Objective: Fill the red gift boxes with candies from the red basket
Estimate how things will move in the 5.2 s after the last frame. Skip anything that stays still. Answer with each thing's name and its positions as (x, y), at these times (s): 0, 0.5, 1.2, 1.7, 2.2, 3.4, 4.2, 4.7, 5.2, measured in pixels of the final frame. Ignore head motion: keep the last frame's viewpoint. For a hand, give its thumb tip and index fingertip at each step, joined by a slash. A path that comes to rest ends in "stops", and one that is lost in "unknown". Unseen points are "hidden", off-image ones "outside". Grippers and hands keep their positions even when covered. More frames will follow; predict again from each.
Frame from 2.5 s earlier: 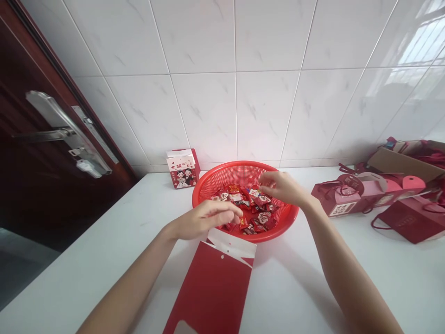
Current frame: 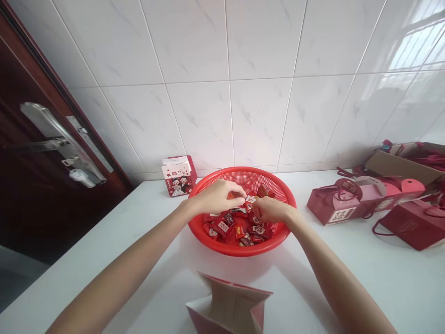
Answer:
handful of red wrapped candies: hidden (256, 200) (263, 187) (263, 187) (263, 187) (264, 181) (266, 183) (264, 186) (266, 182)
left hand: (243, 201)/(244, 205) (252, 214)/(249, 213) (269, 226)/(267, 222) (260, 222)/(261, 216) (256, 225)/(263, 225) (262, 184)/(256, 183) (250, 233)/(240, 223) (242, 238)/(242, 230) (252, 193)/(257, 186)
right hand: (265, 218)/(260, 221) (255, 208)/(252, 205) (264, 190)/(261, 189) (263, 190)/(262, 188) (263, 191)/(261, 189) (252, 186)/(258, 180) (256, 187)/(263, 180) (254, 192)/(260, 183) (255, 181)/(260, 179)

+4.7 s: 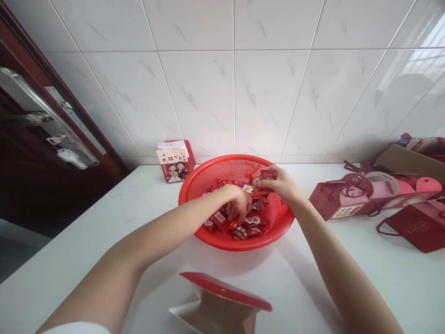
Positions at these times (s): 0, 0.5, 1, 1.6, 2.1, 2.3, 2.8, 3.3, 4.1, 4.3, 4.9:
left hand: (239, 229)/(239, 221) (252, 184)/(258, 176) (260, 171)/(259, 164) (260, 172)/(262, 168) (260, 175)/(264, 168) (260, 175)/(265, 168) (261, 174)/(266, 168) (261, 173)/(265, 168) (261, 172)/(266, 167) (262, 171)/(266, 167) (232, 195)/(232, 183)
right hand: (254, 182)/(262, 174) (257, 171)/(261, 169) (259, 175)/(269, 170) (256, 176)/(264, 168) (256, 180)/(260, 169) (256, 180)/(262, 168) (255, 178)/(259, 170) (255, 178)/(258, 169) (255, 177)/(259, 170) (255, 178)/(259, 170) (251, 182)/(254, 173)

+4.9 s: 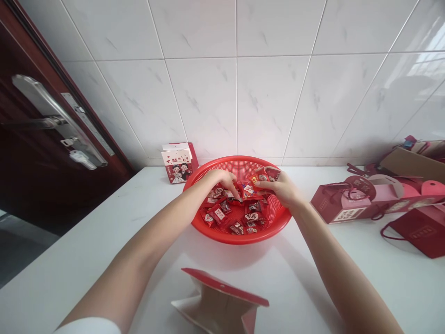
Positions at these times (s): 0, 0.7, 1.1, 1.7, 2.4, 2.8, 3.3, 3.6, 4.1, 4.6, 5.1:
long pink wrapped candy: hidden (228, 194) (228, 194) (247, 193) (245, 196) (250, 198) (260, 201) stops
left hand: (234, 197)/(234, 185) (244, 188)/(243, 191) (241, 204)/(239, 199) (253, 175)/(248, 178) (230, 209)/(224, 202) (242, 213)/(238, 205) (233, 216)/(232, 209) (226, 222)/(230, 214) (241, 203)/(242, 200) (239, 192)/(244, 189) (208, 217)/(210, 206)

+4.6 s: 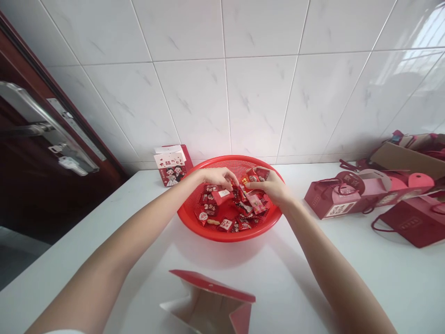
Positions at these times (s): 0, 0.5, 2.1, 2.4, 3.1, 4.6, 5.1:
left hand: (232, 192)/(238, 189) (202, 219)/(205, 208) (216, 205)/(225, 205) (221, 232)/(221, 226) (217, 224)/(226, 212) (246, 187)/(242, 184) (245, 183)/(238, 185)
right hand: (243, 185)/(248, 176) (244, 187)/(248, 175) (242, 187)/(247, 176) (242, 188)/(246, 177) (240, 188)/(246, 177) (238, 192)/(243, 178) (243, 169)/(241, 173)

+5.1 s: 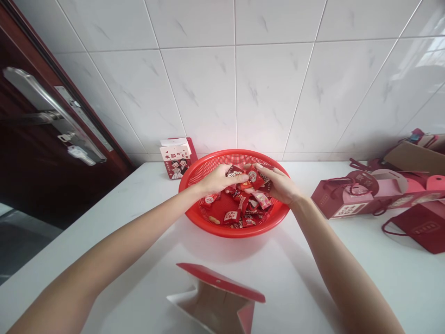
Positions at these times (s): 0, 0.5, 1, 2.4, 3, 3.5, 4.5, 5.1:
left hand: (252, 178)/(244, 180) (248, 186)/(236, 195) (212, 200)/(209, 197) (229, 199)/(232, 194) (226, 202)/(219, 198) (242, 196)/(246, 194) (242, 194)/(240, 195) (239, 165)/(234, 164)
right hand: (252, 164)/(248, 168) (248, 184)/(248, 174) (246, 189)/(246, 175) (248, 179)/(254, 169) (248, 178)/(253, 168) (249, 178)/(252, 169) (248, 178)/(253, 169) (238, 187)/(241, 178)

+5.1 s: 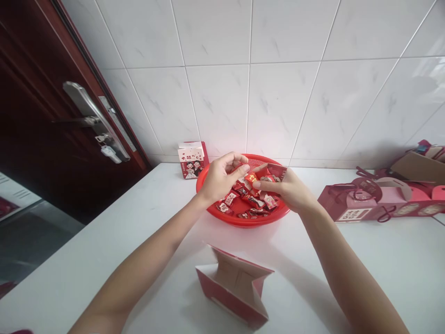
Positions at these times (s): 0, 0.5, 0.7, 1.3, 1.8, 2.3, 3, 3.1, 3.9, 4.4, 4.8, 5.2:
red cardboard gift box: (235, 289) (235, 289) (235, 289) (246, 282) (245, 290) (244, 288) (243, 282) (244, 281) stops
handful of red wrapped candies: (266, 176) (317, 193) (306, 225) (266, 246) (265, 263) (264, 271) (256, 260) (262, 257) (256, 228) (255, 260) (231, 253) hidden
left hand: (252, 166)/(247, 165) (228, 224)/(216, 238) (224, 262)/(219, 284) (236, 287)/(250, 257) (231, 315)/(261, 263) (232, 318)/(263, 265) (225, 304)/(251, 264) (225, 299)/(249, 261) (224, 290)/(251, 255) (226, 294)/(247, 260) (224, 291)/(248, 251) (224, 289)/(254, 250)
right hand: (252, 184)/(253, 177) (280, 207)/(287, 188) (272, 244)/(274, 217) (252, 259)/(241, 247) (272, 271)/(257, 273) (273, 277)/(258, 283) (260, 263)/(239, 273) (261, 262)/(239, 273) (235, 248)/(244, 244) (235, 272)/(232, 281) (232, 242)/(253, 241) (238, 251)/(244, 258)

